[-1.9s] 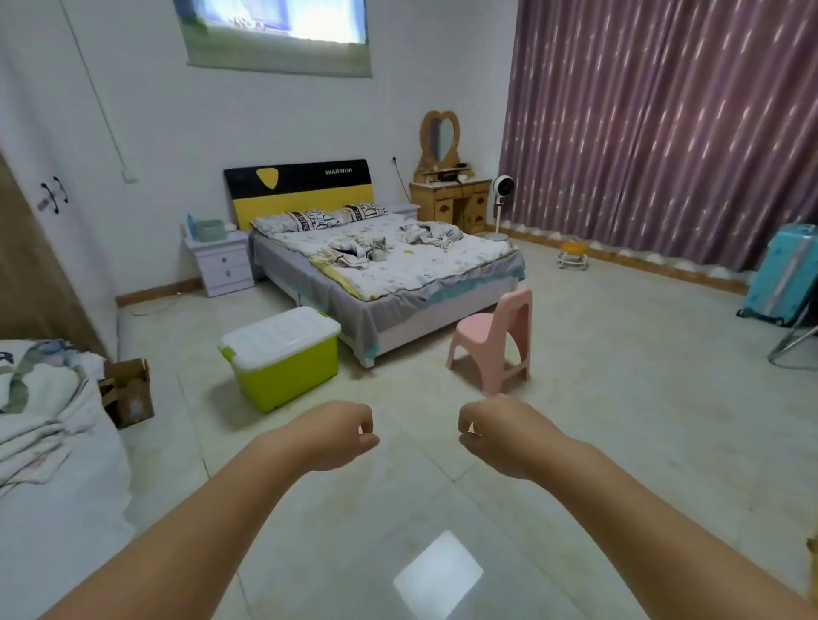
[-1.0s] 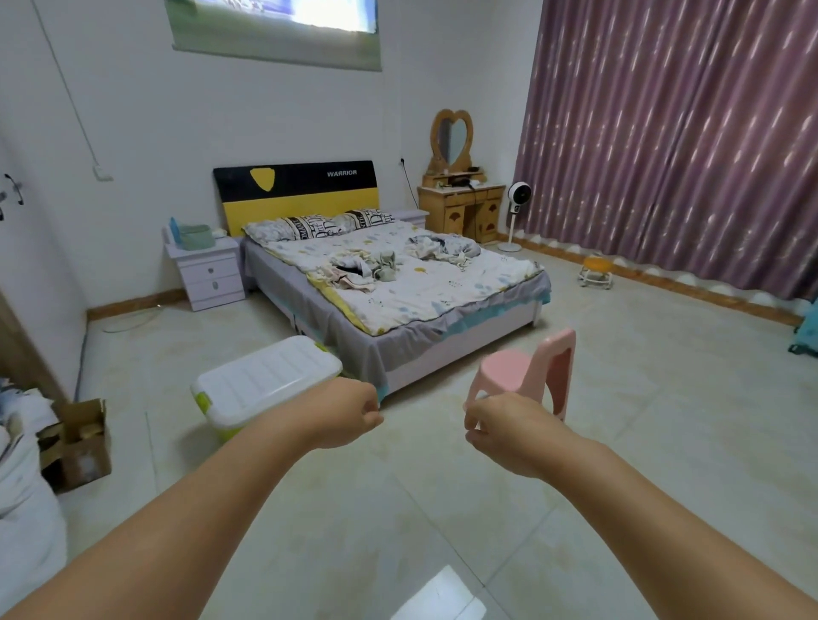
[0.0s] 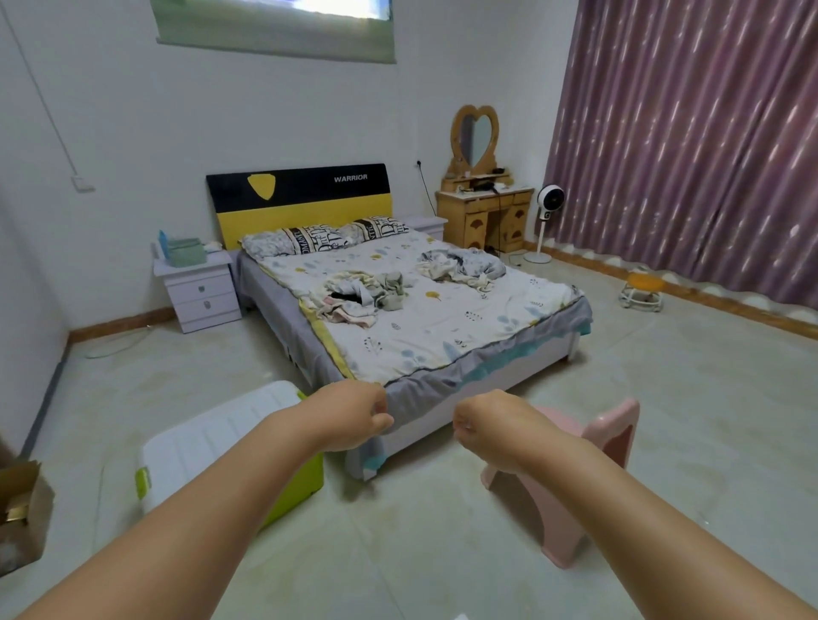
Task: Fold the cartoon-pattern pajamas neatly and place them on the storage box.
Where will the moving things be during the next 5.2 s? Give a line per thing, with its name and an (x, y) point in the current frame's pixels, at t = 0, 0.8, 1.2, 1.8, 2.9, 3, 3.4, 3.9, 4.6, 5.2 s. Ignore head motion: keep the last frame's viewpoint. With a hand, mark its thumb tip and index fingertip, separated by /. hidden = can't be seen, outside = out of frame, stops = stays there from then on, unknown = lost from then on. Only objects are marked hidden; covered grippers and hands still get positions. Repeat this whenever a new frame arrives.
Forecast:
left hand: (393, 412)/(384, 414) (409, 296)/(404, 300) (418, 266)/(413, 271) (415, 245)/(413, 246) (431, 237)/(429, 240) (430, 236)/(429, 239) (425, 236)/(424, 239) (416, 228)/(415, 231) (417, 252)/(416, 256) (420, 305)/(417, 312)
right hand: (462, 418)/(469, 430) (447, 286)/(446, 293) (446, 260)/(445, 264) (445, 240)/(445, 242) (455, 237)/(453, 240) (453, 236)/(452, 239) (448, 230)/(447, 233) (435, 223)/(432, 226) (431, 247)/(428, 250) (438, 300)/(437, 303)

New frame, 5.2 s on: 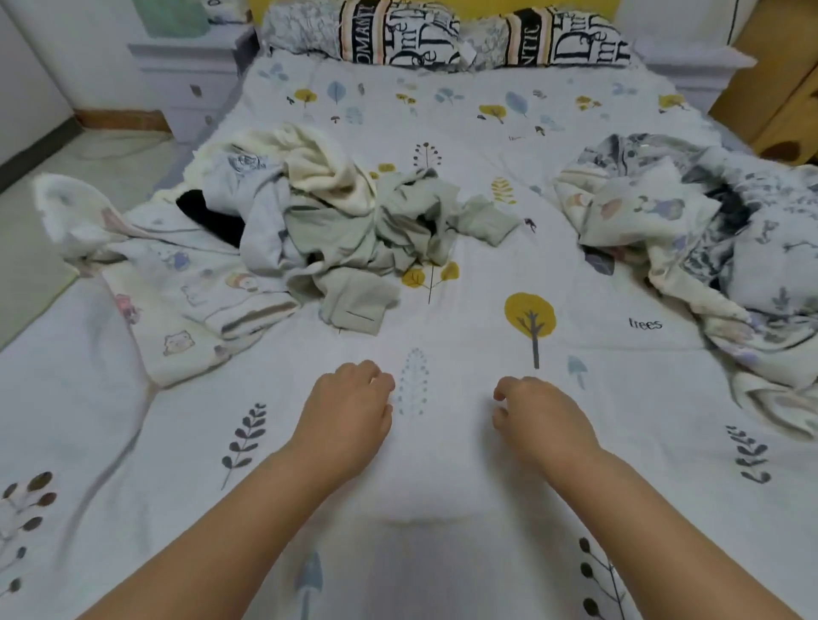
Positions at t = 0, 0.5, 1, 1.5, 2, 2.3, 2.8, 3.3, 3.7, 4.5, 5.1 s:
cream cartoon-print pajama pants: (658, 230) (658, 230) (658, 230) (658, 230) (658, 230) (658, 230) (658, 230) (653, 254) (639, 384) (539, 396) (530, 510)
left hand: (385, 403)/(375, 411) (397, 445)/(386, 423) (397, 441)/(396, 397) (414, 569)/(402, 510) outside/(538, 576) (555, 505)/(556, 474) (547, 375)/(533, 359) (546, 373)/(531, 361) (544, 380)/(553, 332) (397, 365)/(448, 342) (408, 468)/(400, 483)
right hand: (505, 400)/(500, 394) (483, 438)/(503, 415) (486, 447)/(497, 406) (523, 614)/(516, 559) outside (673, 551)/(632, 518) (706, 323)/(709, 278) (666, 323)/(651, 300) (577, 503)/(611, 535) outside outside

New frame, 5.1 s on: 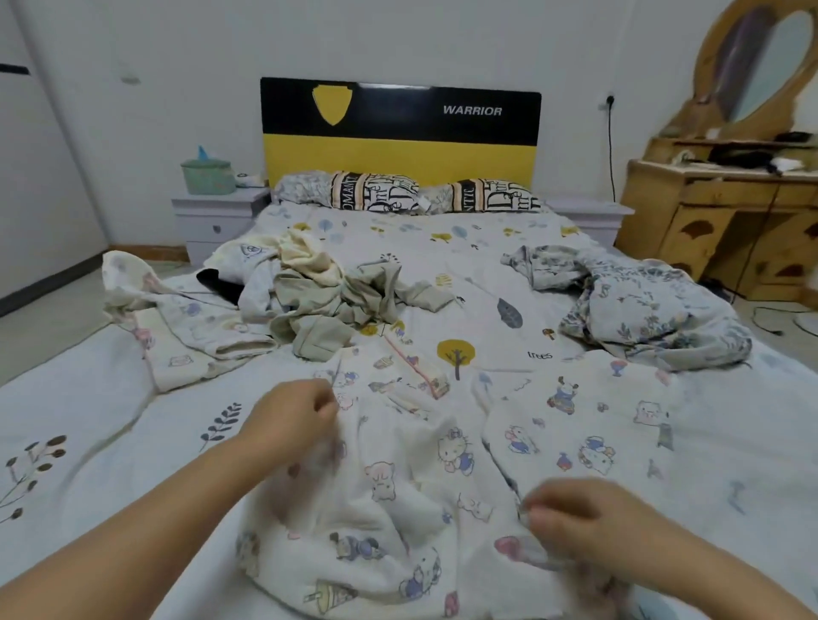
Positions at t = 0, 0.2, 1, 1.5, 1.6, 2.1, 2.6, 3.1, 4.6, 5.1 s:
cream cartoon-print pajama pants: (447, 479) (468, 470) (431, 427) (426, 427) (421, 418) (513, 439) (568, 453) (495, 441) (350, 443) (359, 450)
left hand: (337, 396)/(332, 413) (382, 389)/(369, 370) (286, 374)/(282, 377) (496, 414)/(484, 385) (498, 434)/(478, 382) (511, 361)/(504, 370) (547, 420)/(537, 385) (619, 454)/(597, 416) (263, 346)/(240, 346) (271, 370)/(267, 365)
right hand: (512, 523)/(517, 527) (619, 411)/(622, 395) (662, 439)/(663, 429) (617, 394)/(615, 369) (601, 405)/(614, 360) (709, 386)/(741, 390) (776, 431)/outside (716, 443)/(757, 436) (411, 393)/(418, 395) (389, 381)/(408, 398)

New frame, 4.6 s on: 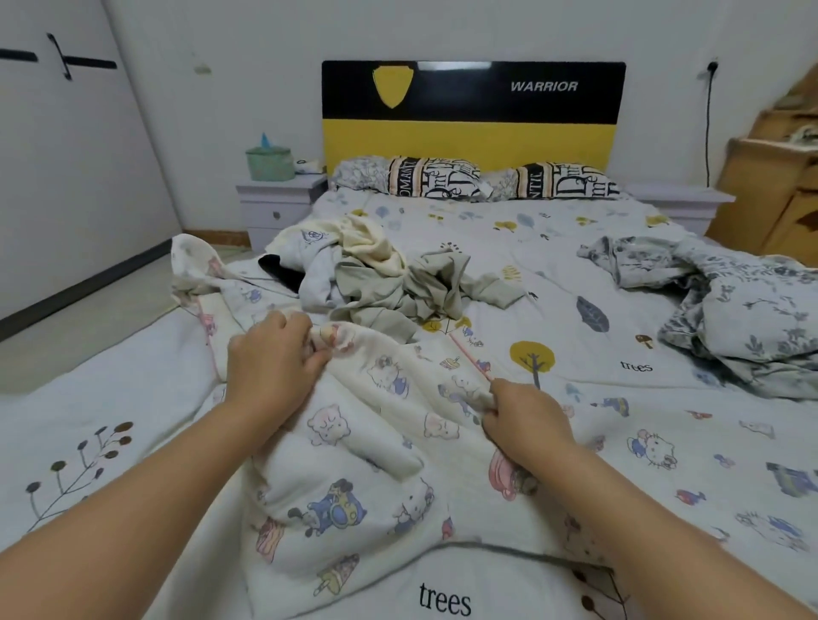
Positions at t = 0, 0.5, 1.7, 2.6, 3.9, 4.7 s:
cream cartoon-print pajama pants: (428, 467) (434, 473) (401, 387) (428, 447) (400, 426) (347, 493)
left hand: (328, 342)/(304, 341) (335, 367)/(330, 361) (320, 199)/(318, 195) (389, 400)/(379, 380) (169, 336)/(145, 349) (187, 426)/(186, 403)
right hand: (489, 405)/(499, 409) (464, 389)/(485, 410) (492, 262)/(492, 260) (444, 413)/(457, 417) (264, 479)/(260, 468) (363, 420)/(357, 426)

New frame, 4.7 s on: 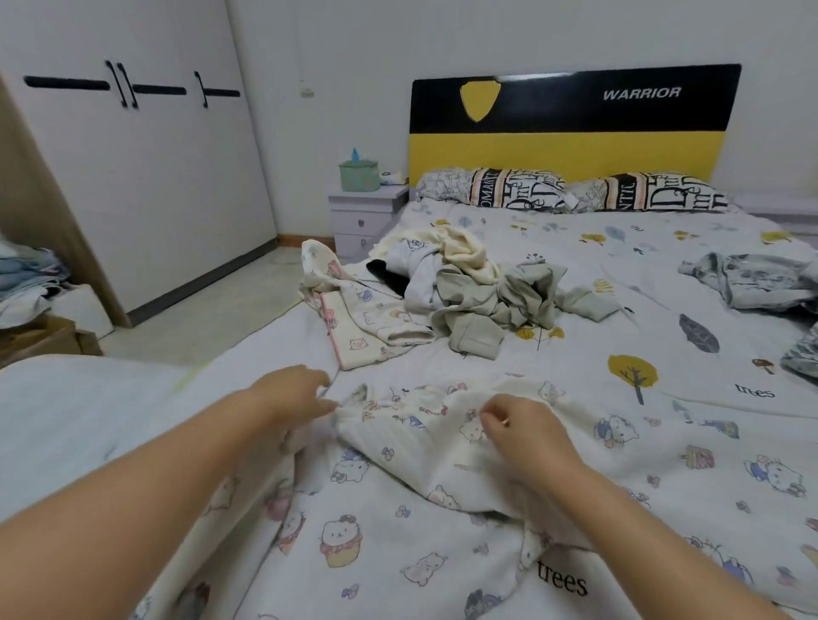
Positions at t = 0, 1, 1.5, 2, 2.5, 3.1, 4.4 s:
cream cartoon-print pajama pants: (467, 473) (498, 398) (472, 420) (495, 414) (471, 431) (450, 462) (624, 467)
left hand: (334, 399)/(328, 381) (419, 278)/(403, 285) (388, 333)/(384, 347) (333, 374)/(324, 376) (354, 382)/(347, 357) (275, 414)/(267, 414) (478, 411)/(468, 418)
right hand: (487, 409)/(476, 415) (586, 281)/(587, 285) (490, 364)/(492, 341) (407, 493)/(395, 475) (381, 511)/(377, 473) (259, 510)/(295, 444) outside

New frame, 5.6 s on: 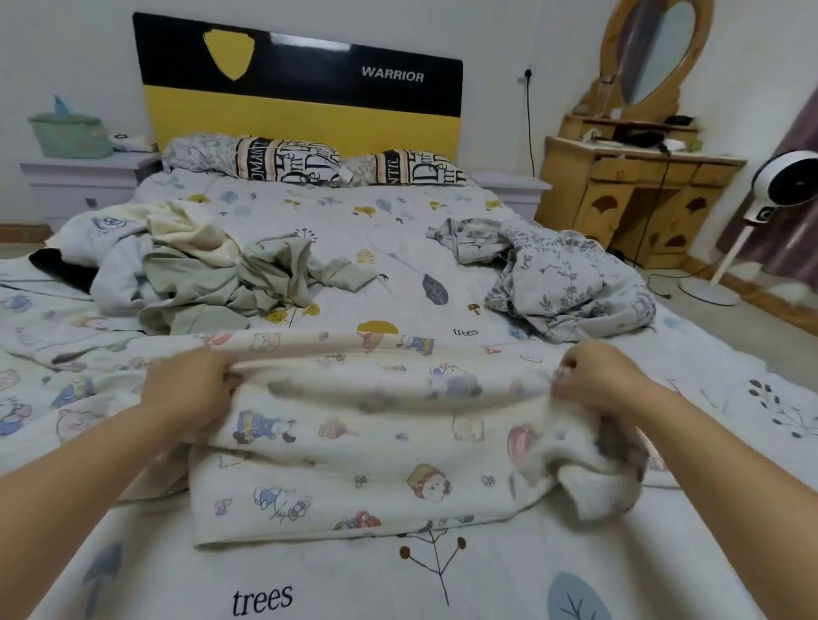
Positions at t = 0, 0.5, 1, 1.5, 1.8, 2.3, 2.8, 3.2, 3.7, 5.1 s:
cream cartoon-print pajama pants: (364, 428) (373, 426) (411, 442) (440, 422) (434, 421) (456, 419) (462, 425) (462, 430) (458, 427) (355, 407)
left hand: (238, 363)/(232, 377) (313, 356)/(317, 350) (413, 393)/(423, 388) (436, 344)/(428, 338) (437, 345)/(424, 343) (441, 332)/(439, 337) (450, 348)/(456, 341) (469, 352)/(450, 352) (479, 334)/(472, 302) (311, 297)/(293, 306)
right hand: (554, 383)/(566, 388) (589, 386)/(596, 374) (580, 389)/(586, 400) (649, 364)/(645, 350) (596, 411)/(626, 427) (697, 391)/(705, 391) (680, 395)/(707, 390) (667, 394)/(685, 428) (646, 348)/(675, 329) (440, 314)/(445, 318)

